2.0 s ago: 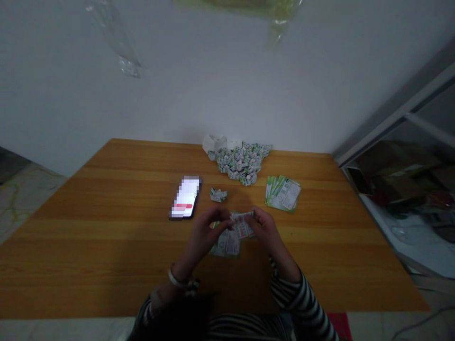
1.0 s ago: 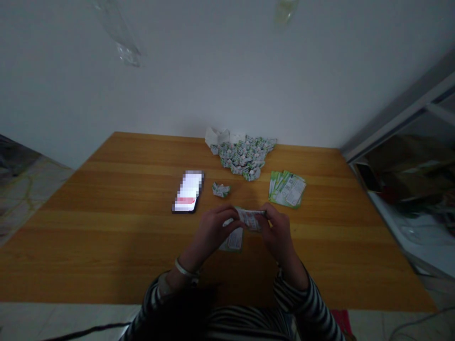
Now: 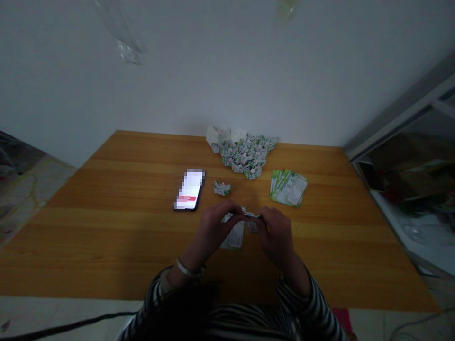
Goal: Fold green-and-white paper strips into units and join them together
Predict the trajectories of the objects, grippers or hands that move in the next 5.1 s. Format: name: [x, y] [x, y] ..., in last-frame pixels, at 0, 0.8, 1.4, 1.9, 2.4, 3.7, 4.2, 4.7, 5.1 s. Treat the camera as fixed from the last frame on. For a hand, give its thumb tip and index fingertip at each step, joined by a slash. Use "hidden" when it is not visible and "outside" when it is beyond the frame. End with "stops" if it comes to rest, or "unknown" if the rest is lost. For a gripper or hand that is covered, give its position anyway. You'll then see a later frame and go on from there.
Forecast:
green-and-white printed paper slip: [252, 218] [250, 214] [242, 217] [241, 219] [239, 216] [236, 208] [235, 209] [242, 217] [241, 217]
left hand: [244, 216]/[241, 216] [248, 208]/[248, 210] [241, 210]/[238, 201] [241, 213]/[242, 214] [234, 210]/[235, 205] [227, 206]/[231, 201] [233, 209]/[233, 203] [238, 219]/[239, 210] [238, 211]/[236, 209]
right hand: [255, 217]/[253, 223] [259, 212]/[254, 220] [252, 215]/[246, 217] [247, 217]/[248, 222] [246, 221]/[242, 216] [243, 207]/[239, 200] [244, 213]/[240, 208] [246, 217]/[247, 218] [241, 210]/[244, 215]

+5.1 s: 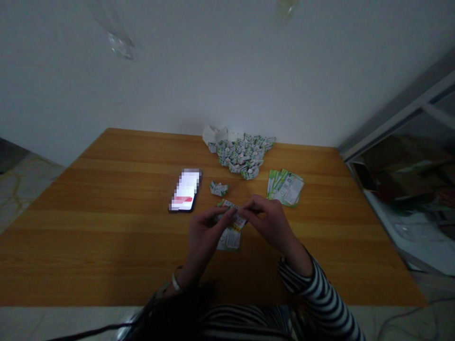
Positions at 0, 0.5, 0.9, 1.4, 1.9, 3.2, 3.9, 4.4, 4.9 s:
green-and-white printed paper slip: [239, 219] [237, 212] [235, 213] [234, 215] [232, 215] [236, 204] [240, 213] [236, 209] [233, 205]
left hand: [236, 212]/[234, 211] [231, 209]/[228, 207] [228, 207]/[223, 202] [227, 206]/[223, 207] [228, 208]/[229, 216] [228, 210]/[232, 206] [226, 222]/[230, 218] [222, 217]/[227, 214] [222, 217]/[224, 211]
right hand: [239, 212]/[242, 216] [241, 208]/[240, 213] [242, 205]/[239, 216] [240, 208]/[242, 221] [235, 209]/[235, 218] [243, 210]/[238, 203] [243, 219]/[239, 218] [238, 220]/[235, 213] [236, 216]/[235, 213]

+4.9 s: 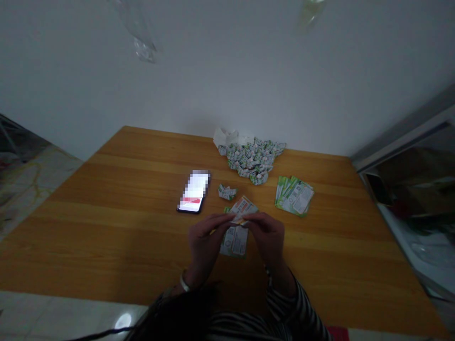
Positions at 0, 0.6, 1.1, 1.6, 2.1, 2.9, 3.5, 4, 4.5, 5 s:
green-and-white printed paper slip: [242, 210] [239, 204] [239, 205] [239, 207] [239, 208] [240, 211] [243, 217] [246, 221] [243, 221] [244, 208]
left hand: [231, 222]/[234, 216] [225, 212]/[225, 208] [231, 212]/[233, 206] [231, 211]/[231, 208] [231, 212]/[227, 202] [237, 207]/[239, 208] [241, 218]/[242, 213] [243, 218]/[243, 222] [244, 218]/[243, 223] [239, 210]/[237, 199]
right hand: [245, 222]/[244, 219] [238, 211]/[240, 216] [238, 212]/[239, 214] [240, 211]/[244, 217] [240, 205]/[244, 198] [245, 209]/[245, 219] [248, 215]/[246, 212] [253, 221]/[252, 217] [246, 210]/[245, 219] [251, 202]/[243, 203]

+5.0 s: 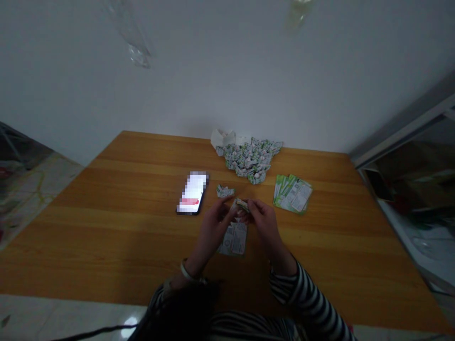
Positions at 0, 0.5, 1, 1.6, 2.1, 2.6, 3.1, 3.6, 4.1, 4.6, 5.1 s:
left hand: [237, 209]/[235, 199] [238, 208]/[236, 198] [237, 210]/[241, 204] [239, 214]/[243, 204] [241, 210]/[243, 204] [243, 210]/[245, 212] [243, 213]/[245, 206] [247, 221]/[250, 202] [243, 217]/[249, 206] [238, 210]/[241, 213] [244, 219]/[245, 206]
right hand: [248, 201]/[241, 203] [247, 206]/[245, 199] [241, 210]/[242, 204] [247, 210]/[241, 203] [244, 209]/[239, 200] [246, 210]/[245, 201] [250, 210]/[244, 200] [253, 218]/[249, 199] [257, 211]/[249, 202] [258, 216]/[250, 212] [255, 220]/[251, 209]

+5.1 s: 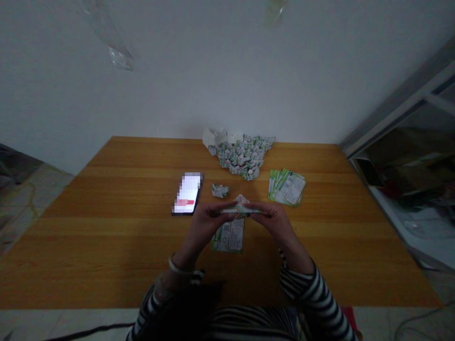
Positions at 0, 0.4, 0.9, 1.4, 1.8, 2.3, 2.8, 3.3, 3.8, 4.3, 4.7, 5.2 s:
green-and-white printed paper slip: [241, 206] [241, 208] [244, 214] [244, 212] [243, 212] [249, 212] [250, 219] [244, 209] [243, 211] [244, 209] [243, 203] [243, 205]
left hand: [238, 215]/[238, 203] [237, 214]/[236, 205] [235, 222]/[239, 206] [231, 213]/[229, 212] [230, 213]/[226, 215] [243, 223]/[246, 222] [250, 223]/[250, 233] [241, 215]/[247, 215] [244, 213]/[247, 196] [239, 202]/[240, 191] [249, 211]/[247, 197] [236, 210]/[245, 198]
right hand: [249, 215]/[245, 205] [247, 211]/[242, 208] [250, 207]/[247, 201] [252, 206]/[248, 203] [254, 206]/[250, 206] [254, 210]/[250, 200] [257, 209]/[247, 203] [243, 216]/[252, 191] [253, 212]/[244, 210] [236, 216]/[247, 198] [247, 207]/[257, 192] [254, 212]/[253, 196]

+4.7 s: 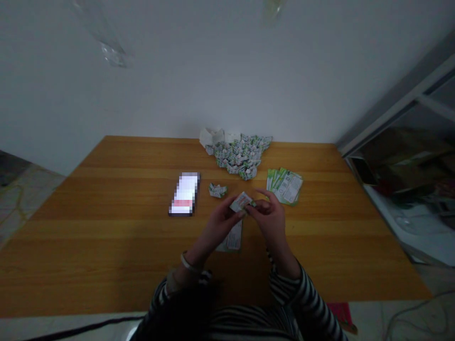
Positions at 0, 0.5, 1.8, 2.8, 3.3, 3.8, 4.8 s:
green-and-white printed paper slip: [242, 203] [242, 205] [247, 209] [244, 214] [239, 221] [239, 220] [242, 214]
left hand: [247, 211]/[246, 196] [235, 210]/[244, 198] [242, 216]/[231, 204] [242, 207]/[241, 217] [239, 205]/[237, 202] [237, 224]/[244, 210] [236, 212]/[235, 210]
right hand: [246, 207]/[255, 191] [253, 212]/[252, 195] [244, 222]/[246, 217] [248, 207]/[250, 196] [240, 228]/[237, 207] [245, 221]/[241, 216] [249, 212]/[248, 214]

